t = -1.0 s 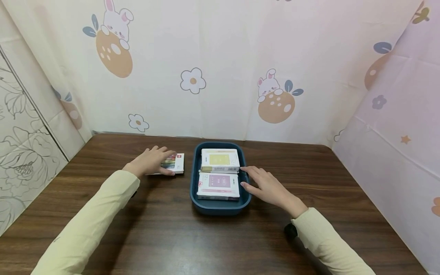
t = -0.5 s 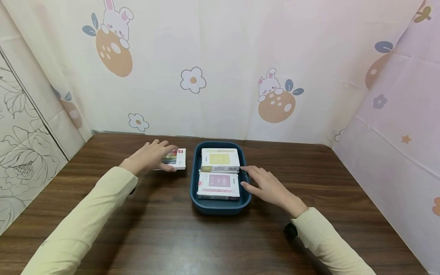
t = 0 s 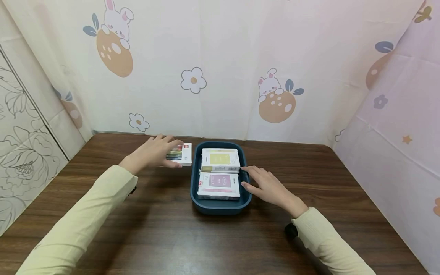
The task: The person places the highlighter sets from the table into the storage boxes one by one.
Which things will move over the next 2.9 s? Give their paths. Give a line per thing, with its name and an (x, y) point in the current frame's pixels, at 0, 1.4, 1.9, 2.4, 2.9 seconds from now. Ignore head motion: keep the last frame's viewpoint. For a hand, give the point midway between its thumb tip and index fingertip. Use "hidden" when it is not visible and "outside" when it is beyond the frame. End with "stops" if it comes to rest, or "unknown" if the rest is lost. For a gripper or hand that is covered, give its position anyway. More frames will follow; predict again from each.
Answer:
white highlighter box with colorful print and red logo: (175, 154) (221, 175) (223, 182) stops
left hand: (189, 156) (235, 177) (238, 183) stops

